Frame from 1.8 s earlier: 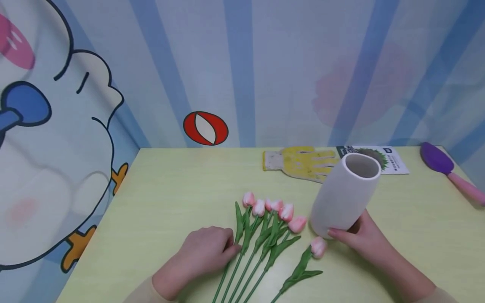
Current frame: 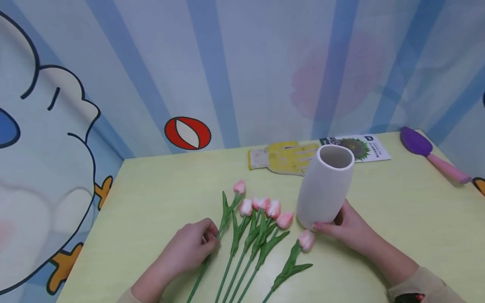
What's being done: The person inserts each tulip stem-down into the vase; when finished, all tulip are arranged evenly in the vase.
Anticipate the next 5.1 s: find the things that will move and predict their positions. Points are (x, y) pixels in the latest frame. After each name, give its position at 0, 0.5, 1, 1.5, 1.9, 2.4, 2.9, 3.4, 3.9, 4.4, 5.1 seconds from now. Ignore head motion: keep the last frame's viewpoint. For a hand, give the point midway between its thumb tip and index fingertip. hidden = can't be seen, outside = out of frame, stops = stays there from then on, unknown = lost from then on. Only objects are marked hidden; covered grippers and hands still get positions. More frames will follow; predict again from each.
pink tulip with green stem: (221, 231) (219, 217) (216, 206) (216, 204) (214, 199) (208, 195) (209, 191) (216, 179) (223, 174) (245, 169) (260, 150)
left hand: (220, 233) (218, 225) (217, 216) (216, 213) (214, 212) (212, 209) (215, 208) (225, 197) (232, 190) (250, 186) (269, 174)

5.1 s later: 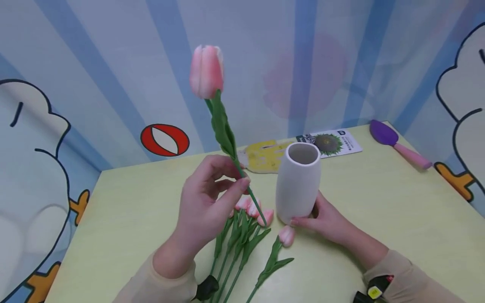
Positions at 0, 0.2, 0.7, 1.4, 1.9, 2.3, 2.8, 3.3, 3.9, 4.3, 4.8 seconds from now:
pink tulip with green stem: (232, 153) (236, 148) (240, 137) (215, 128) (174, 129) (162, 132) (161, 133) (200, 135) (212, 138) (218, 140) (226, 140)
left hand: (242, 176) (247, 170) (253, 162) (244, 153) (225, 145) (216, 143) (215, 139) (237, 144) (249, 147) (254, 148) (260, 151)

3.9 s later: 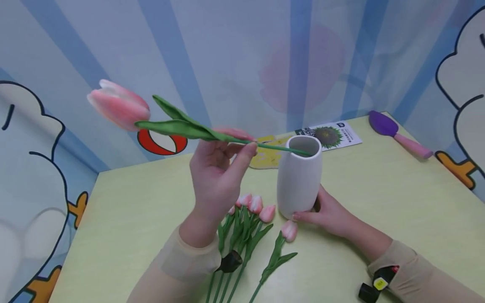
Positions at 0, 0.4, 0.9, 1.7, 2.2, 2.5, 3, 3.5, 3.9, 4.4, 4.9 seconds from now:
pink tulip with green stem: (210, 135) (215, 136) (221, 137) (228, 131) (232, 130) (238, 130) (251, 134) (265, 138) (277, 136) (286, 141) (300, 149)
left hand: (248, 143) (253, 144) (259, 146) (262, 142) (267, 143) (270, 144) (276, 147) (284, 148) (288, 149) stops

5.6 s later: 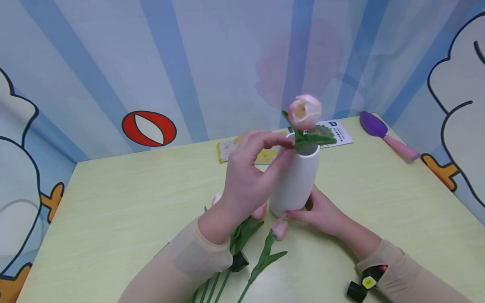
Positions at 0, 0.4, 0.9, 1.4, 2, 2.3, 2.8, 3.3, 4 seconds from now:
left hand: (287, 148) (286, 150) (266, 141) (244, 137) (227, 160) (214, 179) (210, 214) (211, 233) (206, 242)

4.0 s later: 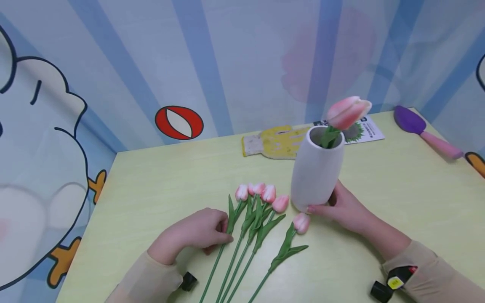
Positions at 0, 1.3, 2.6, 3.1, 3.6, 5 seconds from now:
pale pink tulip with green stem: (229, 231) (222, 191) (195, 153) (196, 137) (206, 116) (156, 107)
left hand: (229, 231) (222, 204) (214, 172) (220, 156) (231, 142) (207, 113)

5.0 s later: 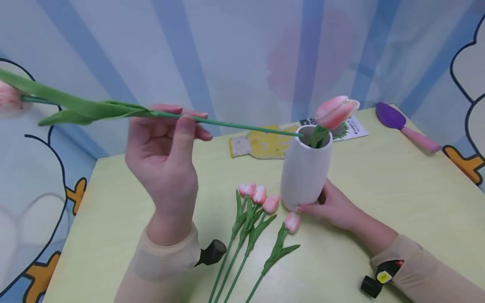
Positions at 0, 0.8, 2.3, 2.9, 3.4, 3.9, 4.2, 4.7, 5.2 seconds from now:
pale pink tulip with green stem: (133, 111) (202, 127) (279, 119) (294, 124) (298, 130) (301, 133) (301, 130) (306, 138) (304, 140)
left hand: (193, 115) (244, 133) (293, 133) (298, 141) (299, 141) (298, 139) (297, 138) (297, 138) (272, 129)

